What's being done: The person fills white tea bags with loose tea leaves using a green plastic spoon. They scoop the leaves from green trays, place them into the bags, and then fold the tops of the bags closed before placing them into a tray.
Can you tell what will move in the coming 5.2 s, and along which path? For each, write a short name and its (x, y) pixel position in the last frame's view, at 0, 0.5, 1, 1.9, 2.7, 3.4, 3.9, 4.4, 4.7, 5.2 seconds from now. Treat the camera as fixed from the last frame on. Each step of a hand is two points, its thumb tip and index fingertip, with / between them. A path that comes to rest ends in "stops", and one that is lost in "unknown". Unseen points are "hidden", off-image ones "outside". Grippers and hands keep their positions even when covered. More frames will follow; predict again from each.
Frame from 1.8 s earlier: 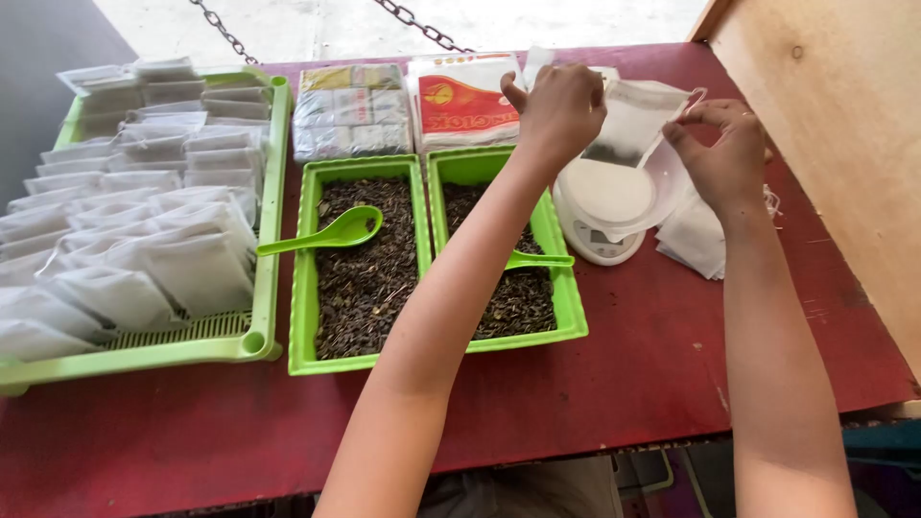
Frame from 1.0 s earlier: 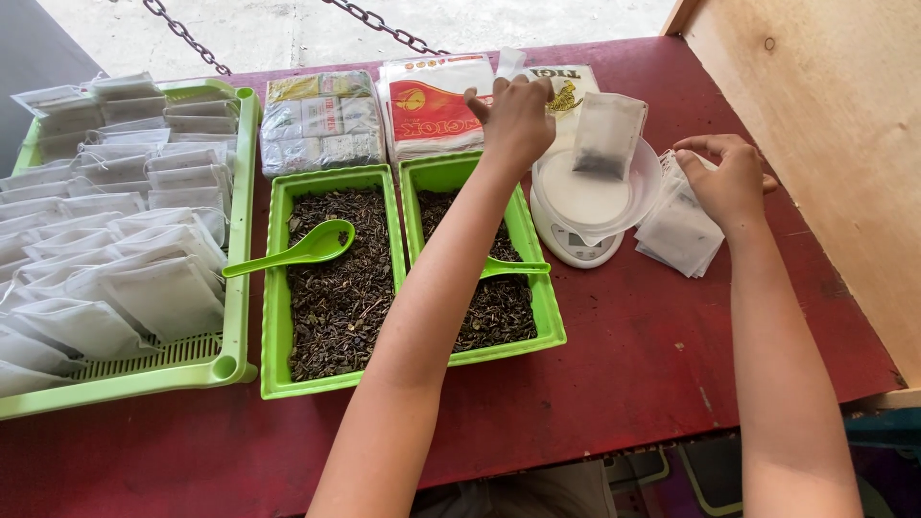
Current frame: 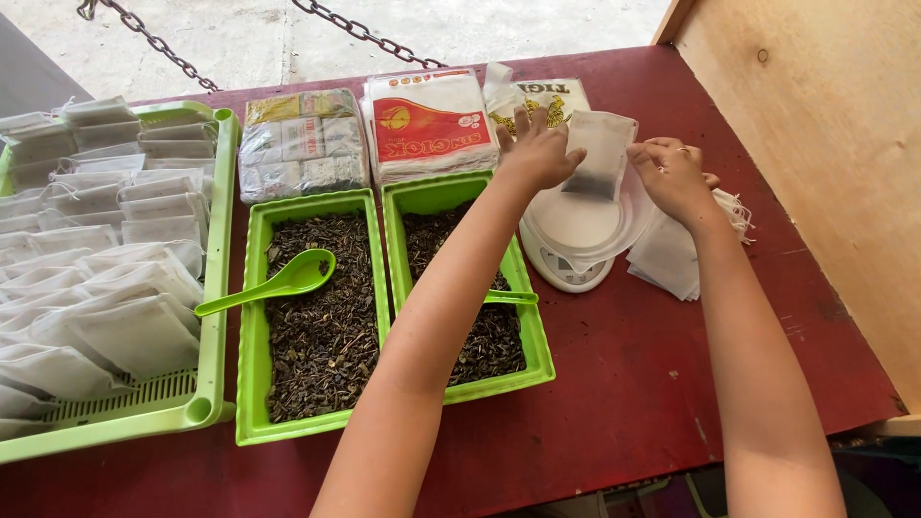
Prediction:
white drawstring tea bag: (599, 154) (608, 154) (597, 149) (91, 297) (136, 340) (144, 339) stops
white drawstring tea bag: (669, 255) (669, 255) (669, 255) (669, 255) (669, 255) (669, 255) (669, 255) (669, 255) (669, 255) (693, 247)
left hand: (585, 153)/(565, 134) (588, 148)/(584, 138) (558, 128)/(557, 132) (14, 311)/(14, 306) outside (375, 190)/(378, 193) (628, 197)/(631, 200) (653, 247)/(654, 237) (651, 248)/(651, 236) (652, 254)/(658, 229)
right hand: (631, 152)/(627, 156) (633, 154)/(638, 151) (635, 140)/(641, 140) (144, 275)/(154, 266) (125, 301)/(127, 294) (411, 194)/(408, 190) (655, 189)/(652, 189) (696, 232)/(700, 218) (693, 233)/(695, 230) (691, 233)/(712, 207)

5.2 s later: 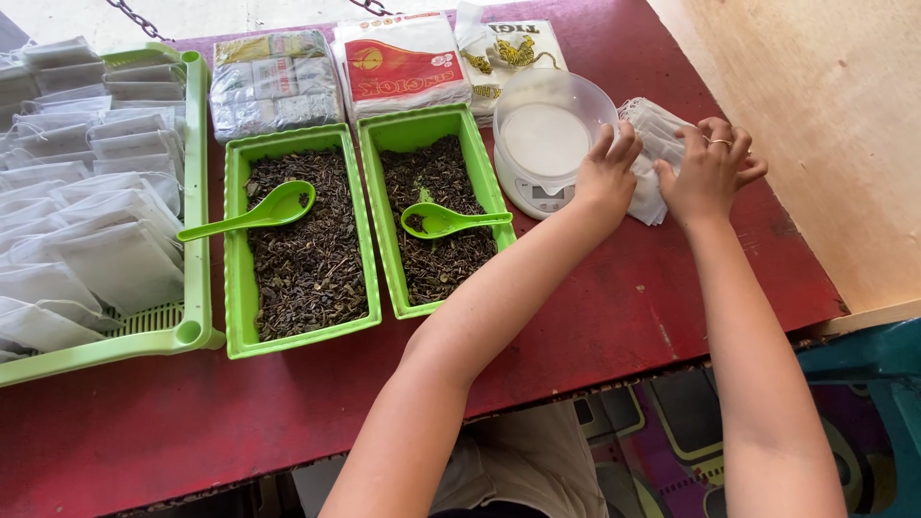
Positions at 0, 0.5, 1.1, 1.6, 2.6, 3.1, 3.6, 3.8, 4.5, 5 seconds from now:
white drawstring tea bag: (653, 155) (658, 156) (555, 83) (310, 126) (281, 142) (256, 139) (271, 134) (265, 140) (258, 157) (225, 141)
left hand: (621, 187)/(626, 164) (624, 186)/(627, 168) (554, 56)/(542, 28) (343, 69)/(342, 72) (379, 135)/(350, 129) (352, 129)/(346, 123) (341, 130)/(342, 144) (325, 126)/(318, 135) (382, 143)/(363, 134) (326, 116)/(323, 126)
right hand: (656, 165)/(675, 137) (677, 145)/(680, 142) (608, 24)/(613, 31) (380, 70)/(370, 47) (355, 133)/(391, 122) (355, 132)/(353, 100) (371, 110)/(373, 100) (391, 96)/(391, 92) (361, 129)/(358, 113) (365, 125)/(363, 95)

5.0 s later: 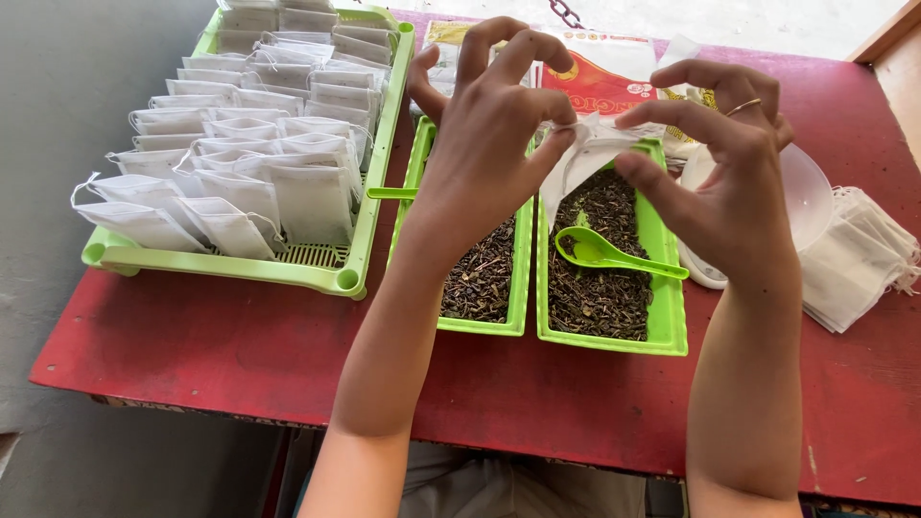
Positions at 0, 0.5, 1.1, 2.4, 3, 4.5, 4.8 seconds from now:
white drawstring tea bag: (580, 163) (580, 169) (605, 156) (538, 164) (545, 168) (543, 180) (539, 181)
green plastic spoon: (607, 253) (607, 253) (607, 253) (608, 254) (621, 207) (641, 219) (668, 184)
left hand: (576, 135)/(571, 145) (580, 142)/(574, 155) (551, 218)/(536, 129) (512, 202)/(495, 183) (519, 208)/(501, 181) (515, 210)/(493, 200) (501, 216)/(488, 199)
right hand: (613, 156)/(621, 125) (611, 151)/(621, 142) (674, 150)/(698, 122) (644, 270)/(647, 275) (637, 182)/(658, 175) (676, 183)/(673, 191) (741, 139)/(742, 148)

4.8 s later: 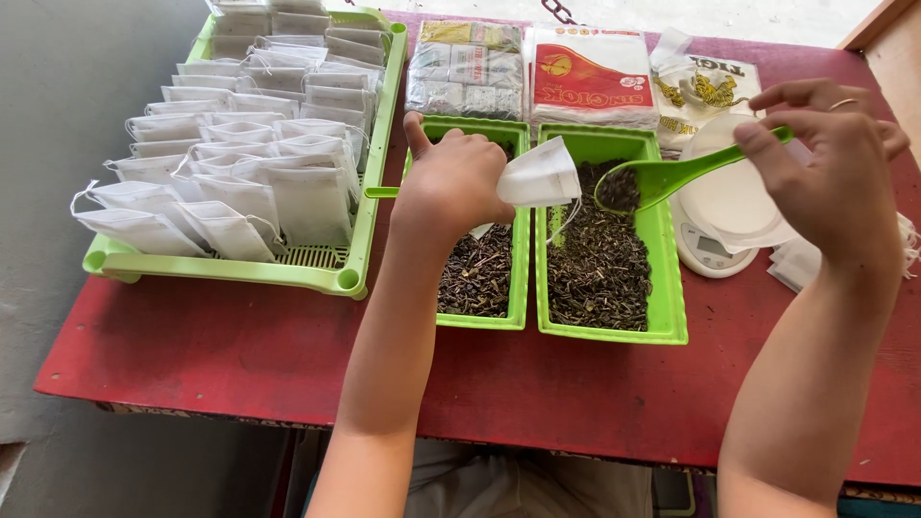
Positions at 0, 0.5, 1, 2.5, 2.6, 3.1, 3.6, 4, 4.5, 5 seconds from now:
white drawstring tea bag: (538, 177) (580, 189) (590, 180) (556, 152) (558, 153) (571, 157) (601, 158) (614, 153) (633, 137) (625, 128)
green plastic spoon: (666, 176) (668, 164) (664, 150) (657, 185) (629, 208) (602, 249) stops
left hand: (502, 213)/(488, 196) (569, 229)/(529, 217) (584, 228)/(543, 210) (550, 183)/(514, 184) (550, 183)/(515, 187) (562, 193)/(527, 190) (600, 214)/(586, 131) (587, 171)/(594, 167) (581, 170)/(558, 158) (610, 192)/(609, 152)
right hand: (737, 128)/(739, 138) (755, 117)/(753, 132) (733, 113)/(737, 135) (711, 135)/(726, 140) (667, 154)/(688, 165) (646, 201)/(656, 203) (626, 175)/(639, 147) (641, 153)/(653, 138) (679, 127)/(697, 116) (659, 157)/(646, 103)

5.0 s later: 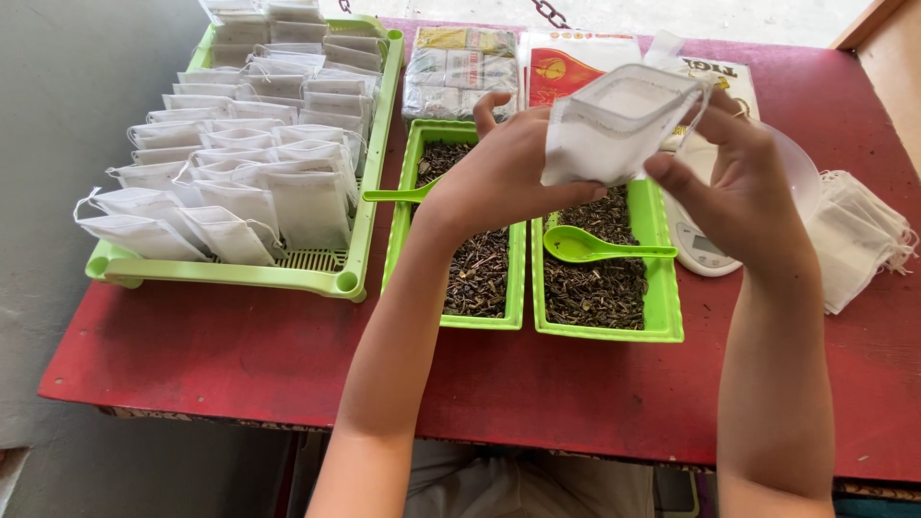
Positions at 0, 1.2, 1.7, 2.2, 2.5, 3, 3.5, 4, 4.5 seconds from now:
white drawstring tea bag: (616, 129) (647, 92) (628, 101) (665, 92) (652, 100) (627, 146) (594, 164) (595, 188) (613, 179)
left hand: (602, 192)/(601, 153) (585, 163)/(566, 168) (612, 180)/(566, 175) (594, 166)/(587, 168) (614, 172)/(573, 178) (617, 167)/(599, 118) (576, 152)/(572, 141) (590, 169)/(587, 164) (617, 184)/(591, 156)
right hand: (649, 157)/(636, 105) (648, 146)/(658, 126) (625, 179)/(634, 151) (628, 175)/(642, 157) (614, 181)/(625, 161) (627, 155)/(643, 148) (661, 168)/(668, 135) (625, 178)/(627, 165) (617, 167)/(649, 166)

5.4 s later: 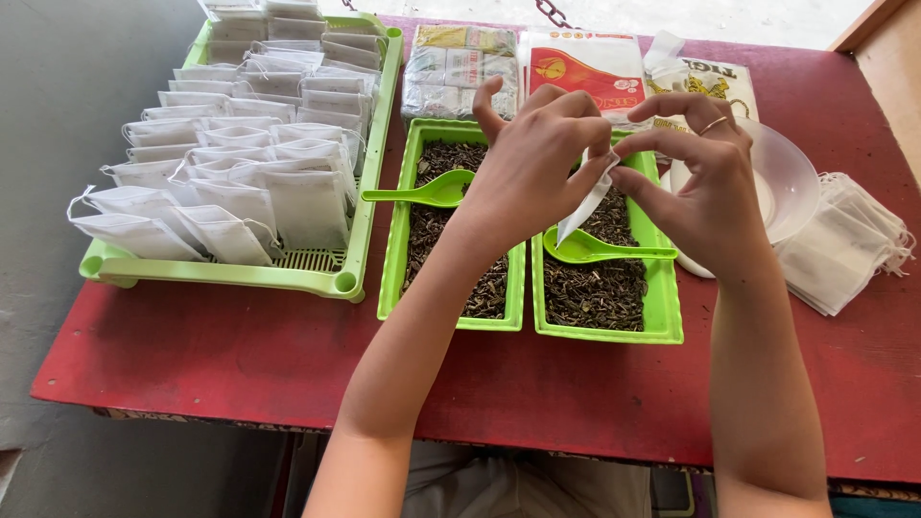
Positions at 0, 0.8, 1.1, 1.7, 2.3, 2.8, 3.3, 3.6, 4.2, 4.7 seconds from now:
white drawstring tea bag: (589, 199) (613, 166) (606, 153) (588, 137) (569, 144) (574, 149) (575, 150) (572, 153) (539, 175) (571, 197)
green plastic spoon: (596, 249) (596, 249) (596, 249) (596, 249) (598, 233) (635, 157) (602, 236) (609, 229) (658, 182) (657, 155)
left hand: (611, 157)/(600, 166) (629, 201)/(607, 99) (620, 229)/(621, 147) (576, 203)/(576, 146) (545, 200)/(532, 142) (552, 204)/(538, 142) (549, 202)/(532, 152) (542, 204)/(529, 158) (498, 215)/(490, 186) (535, 243)/(522, 221)
right hand: (611, 169)/(616, 150) (658, 136)/(663, 131) (652, 140)/(660, 129) (630, 190)/(637, 149) (628, 231)/(638, 227) (624, 158)/(636, 143) (603, 218)/(610, 215) (609, 193)/(625, 197) (708, 124)/(720, 127) (719, 100)/(723, 115)

